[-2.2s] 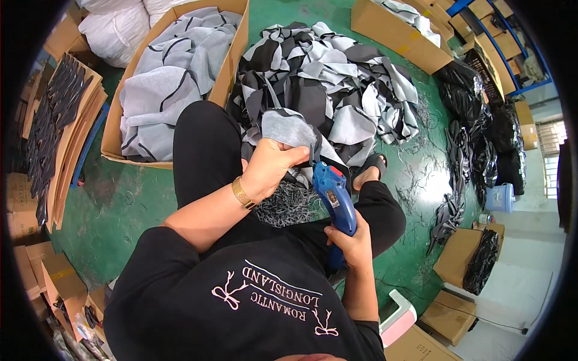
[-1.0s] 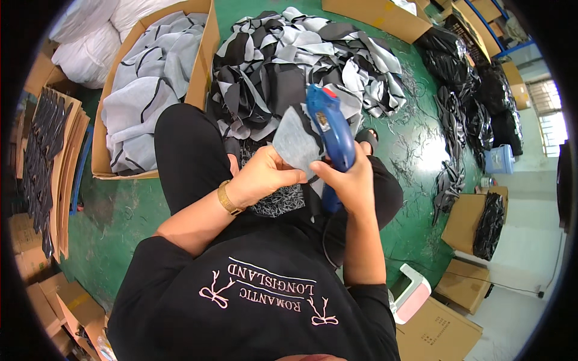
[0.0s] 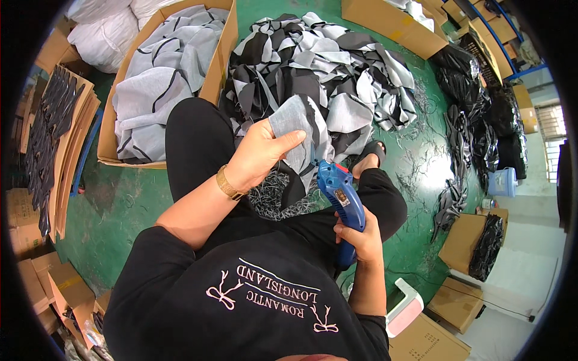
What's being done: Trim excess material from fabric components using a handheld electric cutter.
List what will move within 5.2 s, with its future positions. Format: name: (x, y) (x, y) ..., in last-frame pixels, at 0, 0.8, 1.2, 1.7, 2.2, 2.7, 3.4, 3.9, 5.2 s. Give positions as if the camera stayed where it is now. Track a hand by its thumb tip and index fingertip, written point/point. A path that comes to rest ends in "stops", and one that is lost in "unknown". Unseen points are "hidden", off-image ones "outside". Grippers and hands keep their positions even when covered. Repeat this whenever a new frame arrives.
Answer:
blue handheld electric cutter: (345, 202) (350, 194) (352, 146) (363, 193) (346, 207) (357, 193) (349, 207) (361, 185) (356, 201)
grey and black fabric piece: (300, 135) (303, 147) (314, 166) (307, 155) (309, 158) (315, 157) (317, 153) (323, 147) (310, 138)
left hand: (302, 133)/(308, 126) (306, 160)/(313, 148) (320, 175)/(328, 161) (317, 134)/(325, 129) (322, 138)/(331, 137) (324, 148)/(332, 139) (326, 146)/(335, 137) (325, 153)/(333, 145) (314, 152)/(319, 146)
right hand: (337, 230)/(339, 212) (340, 222)/(340, 207) (334, 176)/(346, 166) (356, 220)/(349, 206) (344, 236)/(335, 222) (352, 223)/(343, 210) (345, 234)/(338, 221) (357, 214)/(349, 200) (349, 228)/(350, 211)

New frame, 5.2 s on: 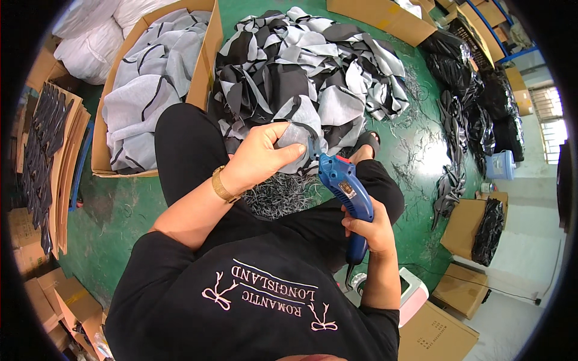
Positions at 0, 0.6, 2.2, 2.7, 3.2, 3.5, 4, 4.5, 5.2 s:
blue handheld electric cutter: (350, 195) (351, 202) (365, 165) (343, 159) (367, 180) (350, 197) (355, 196) (365, 168) (363, 188)
grey and black fabric piece: (298, 135) (304, 147) (308, 158) (311, 164) (311, 146) (303, 134) (302, 135) (312, 150) (300, 137)
left hand: (303, 149)/(309, 142) (305, 157)/(309, 152) (298, 177)/(295, 172) (306, 133)/(321, 140) (311, 136)/(315, 128) (316, 139)/(320, 128) (313, 148)/(320, 134) (314, 167)/(327, 151) (309, 134)/(311, 133)
right hand: (345, 223)/(345, 206) (345, 231)/(344, 211) (346, 193)/(353, 174) (329, 191)/(339, 170) (350, 205)/(355, 190) (339, 225)/(341, 210) (344, 224)/(345, 208) (351, 198)/(353, 181) (349, 215)/(352, 199)

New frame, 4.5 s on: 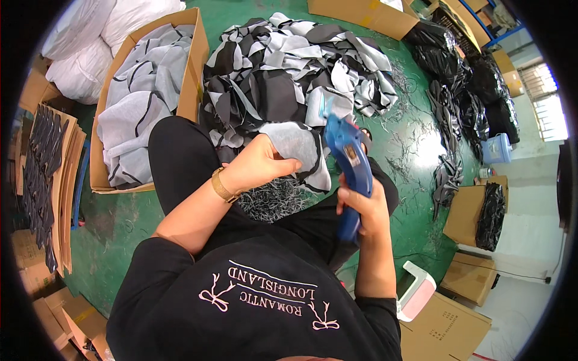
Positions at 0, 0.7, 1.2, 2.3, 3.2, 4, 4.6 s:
blue handheld electric cutter: (351, 162) (352, 182) (344, 197) (349, 165) (344, 200) (356, 160) (345, 179)
grey and black fabric piece: (296, 150) (284, 138) (282, 136) (286, 140) (289, 139) (291, 136) (293, 150)
left hand: (300, 166)/(311, 149) (293, 135)/(295, 133) (293, 143)/(297, 132) (299, 160)/(304, 151) (297, 146)/(301, 131) (303, 159)/(307, 142) (296, 149)/(300, 138)
right hand: (339, 193)/(341, 177) (341, 210)/(343, 194) (341, 225)/(341, 209) (339, 195)/(341, 180) (345, 227)/(337, 216) (343, 187)/(341, 175) (342, 206)/(336, 197)

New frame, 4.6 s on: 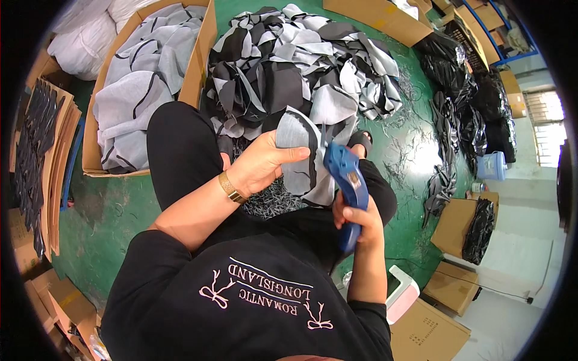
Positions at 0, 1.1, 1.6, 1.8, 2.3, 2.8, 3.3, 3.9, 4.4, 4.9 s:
blue handheld electric cutter: (350, 185) (362, 158) (349, 182) (339, 197) (339, 196) (337, 196) (336, 195) (387, 156) (391, 149) (376, 154)
grey and black fabric piece: (303, 152) (317, 155) (298, 145) (294, 140) (294, 150) (296, 165) (289, 175) (178, 60) hidden hidden
left hand: (307, 151)/(311, 139) (317, 174)/(326, 160) (297, 140)/(304, 138) (297, 141)/(303, 137) (297, 153)/(302, 148) (294, 169)/(299, 162) (276, 174)/(286, 168) (131, 79)/(133, 71) (272, 101)/(270, 99) (290, 85)/(282, 73)
right hand: (345, 212)/(339, 202) (346, 186)/(348, 173) (340, 209)/(343, 194) (333, 223)/(337, 207) (335, 224)/(335, 207) (335, 226)/(333, 211) (334, 224)/(329, 208) (381, 171)/(372, 158) (390, 168)/(377, 155) (374, 167)/(366, 163)

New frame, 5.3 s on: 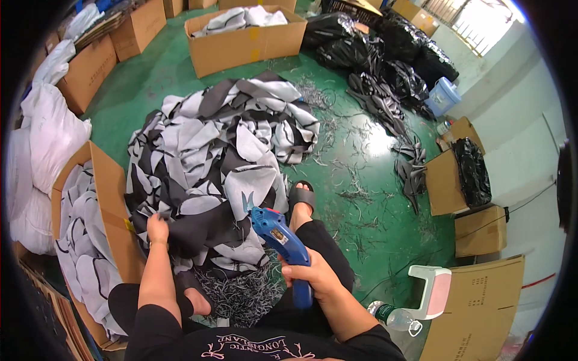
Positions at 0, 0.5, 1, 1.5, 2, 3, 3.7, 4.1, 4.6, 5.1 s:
blue handheld electric cutter: (284, 242) (283, 240) (245, 269) (283, 270) (291, 262) (275, 312) (274, 310) (277, 312) (264, 297) (257, 293)
grey and black fabric piece: (191, 226) (205, 243) (237, 306) (227, 313) (209, 297) (186, 285) (190, 290) (201, 288) (217, 301) (219, 310)
left hand: (164, 217)/(161, 212) (170, 239)/(181, 230) (180, 284)/(202, 275) (167, 284)/(194, 283) (167, 287)/(176, 274) (200, 289)/(197, 274) (210, 302)/(207, 289) (216, 307)/(217, 300) (229, 324)/(230, 304) (211, 300)/(214, 282)
right hand: (285, 270)/(281, 257) (274, 263)/(274, 246) (259, 304)/(245, 282) (277, 296)/(271, 275) (280, 287)/(280, 267) (280, 337)/(280, 316) (282, 336)/(279, 318) (285, 338)/(282, 319) (268, 328)/(268, 306) (265, 325)/(262, 303)

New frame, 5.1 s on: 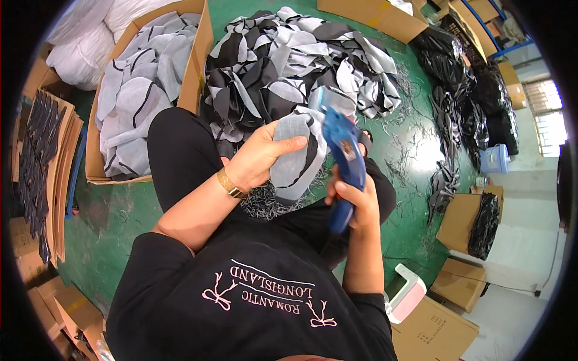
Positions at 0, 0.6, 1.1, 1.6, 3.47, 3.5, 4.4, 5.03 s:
blue handheld electric cutter: (345, 155) (335, 202) (346, 186) (357, 158) (361, 179) (357, 182) (345, 192) (348, 177)
grey and black fabric piece: (298, 155) (298, 154) (305, 152) (313, 159) (300, 142) (300, 142) (294, 144) (292, 149)
left hand: (304, 139)/(311, 128) (306, 135)/(315, 128) (311, 147)/(321, 129) (319, 155)/(323, 145) (305, 130)/(313, 124) (304, 130)/(312, 123) (296, 152)/(301, 145) (290, 164)/(300, 158)
right hand: (337, 187)/(334, 172) (338, 232)/(327, 219) (347, 214)/(334, 200) (348, 189)/(342, 170) (351, 209)/(349, 193) (349, 211)/(348, 195) (342, 222)/(338, 204) (341, 210)/(338, 190)

